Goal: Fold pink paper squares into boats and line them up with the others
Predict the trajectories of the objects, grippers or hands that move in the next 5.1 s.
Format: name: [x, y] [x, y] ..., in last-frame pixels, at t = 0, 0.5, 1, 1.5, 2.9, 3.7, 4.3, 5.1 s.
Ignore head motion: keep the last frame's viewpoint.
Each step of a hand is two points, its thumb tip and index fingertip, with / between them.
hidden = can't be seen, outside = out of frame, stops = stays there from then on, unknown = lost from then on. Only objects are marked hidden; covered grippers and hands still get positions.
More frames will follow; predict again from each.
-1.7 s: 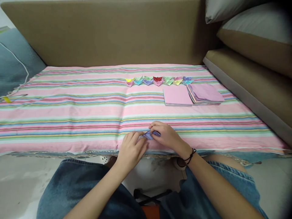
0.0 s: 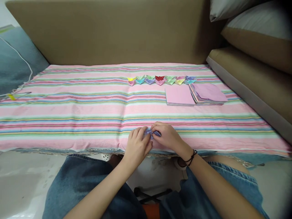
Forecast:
left hand: [150, 141]/[152, 136] [150, 137]/[151, 133] [152, 134]/[150, 129] [151, 133]/[148, 131] [148, 131]/[147, 128] [149, 132]/[150, 136] [152, 133]/[156, 131] [153, 134]/[155, 132]
right hand: [154, 133]/[151, 136] [154, 133]/[151, 136] [154, 131]/[153, 132] [154, 132]/[152, 134] [156, 130]/[155, 134] [157, 132]/[154, 133] [160, 132]/[155, 132] [160, 132]/[156, 132]

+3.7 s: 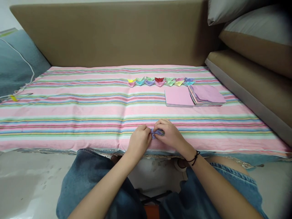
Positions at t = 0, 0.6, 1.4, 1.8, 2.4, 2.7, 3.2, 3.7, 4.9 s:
purple paper boat: [155, 133] [155, 132] [153, 133] [153, 133] [152, 133] [152, 133] [153, 132] [154, 133] [151, 128]
left hand: [149, 133]/[150, 136] [152, 134]/[156, 132] [154, 135]/[155, 133] [153, 135]/[155, 133] [152, 136]/[154, 131] [145, 136]/[148, 127] [147, 134]/[148, 132] [148, 135]/[152, 130] [148, 126]/[145, 125]
right hand: [157, 133]/[154, 133] [160, 133]/[155, 133] [160, 133]/[156, 133] [159, 133]/[155, 134] [154, 133]/[152, 134] [151, 133]/[150, 134] [151, 134]/[149, 134] [159, 136]/[153, 131] [158, 126]/[158, 126]

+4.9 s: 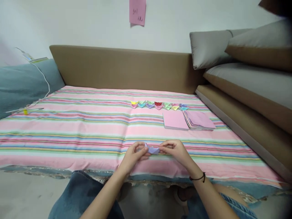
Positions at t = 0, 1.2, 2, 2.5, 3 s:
purple paper boat: [153, 150] [132, 109] stops
right hand: [159, 148]/[159, 148] [136, 109]/[134, 110] [142, 111]/[141, 109] [170, 129]/[169, 122] [172, 122]/[174, 125]

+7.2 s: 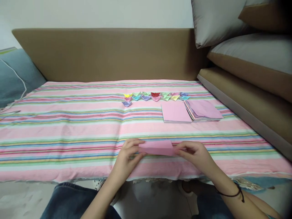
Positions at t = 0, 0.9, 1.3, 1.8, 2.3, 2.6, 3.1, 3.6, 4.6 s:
pink paper square: [156, 147] [157, 160] [156, 161] [156, 149] stops
left hand: [145, 153]/[146, 151] [142, 150]/[139, 146] [143, 181]/[149, 156] [143, 157]/[143, 162] [144, 155]/[147, 148] [162, 167]/[159, 148] stops
right hand: [174, 150]/[175, 154] [168, 150]/[170, 146] [177, 180]/[161, 156] [171, 155]/[170, 160] [167, 148]/[170, 154] [168, 147]/[169, 146] [167, 148]/[164, 139] [166, 145]/[165, 136] [166, 144]/[165, 138]

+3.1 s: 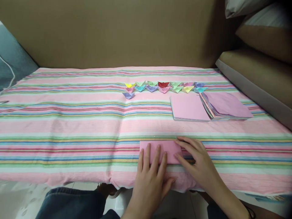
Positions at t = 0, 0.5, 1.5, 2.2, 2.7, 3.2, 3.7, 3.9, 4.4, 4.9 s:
pink paper square: [161, 152] [161, 151] [161, 152] [160, 151] [160, 151] [160, 151] [161, 151] [162, 151] [164, 155] [165, 156]
left hand: [172, 177]/[168, 152] [172, 177]/[168, 152] [173, 177]/[168, 151] [169, 173]/[167, 151] [172, 175]/[167, 151] [168, 173]/[167, 151] [169, 174]/[168, 151] [159, 163]/[153, 142] [148, 148]/[140, 138] [148, 148]/[144, 146]
right hand: [177, 153]/[174, 142] [175, 149]/[174, 137] [175, 147]/[174, 139] [176, 147]/[178, 134] [175, 147]/[175, 139] [175, 147]/[175, 139] [177, 143]/[176, 140] [178, 142]/[179, 138] [183, 145]/[185, 137] [185, 147]/[189, 137]

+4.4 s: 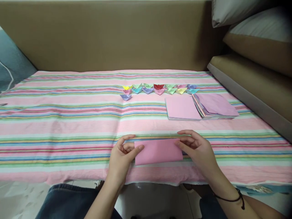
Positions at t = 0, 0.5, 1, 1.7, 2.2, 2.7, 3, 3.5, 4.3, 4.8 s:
left hand: [144, 145]/[136, 136] [144, 145]/[140, 144] [144, 148]/[144, 145] [148, 149]/[146, 146] [147, 148]/[146, 146] [146, 147]/[147, 146] [145, 147]/[146, 146] [149, 147]/[157, 150] [154, 151]/[153, 155] [159, 164]/[157, 152]
right hand: [175, 142]/[178, 135] [177, 143]/[181, 135] [177, 146]/[177, 141] [178, 146]/[175, 139] [177, 146]/[175, 143] [176, 146]/[172, 144] [176, 145]/[172, 144] [175, 144]/[168, 149] [164, 150]/[167, 150] [162, 161]/[165, 150]

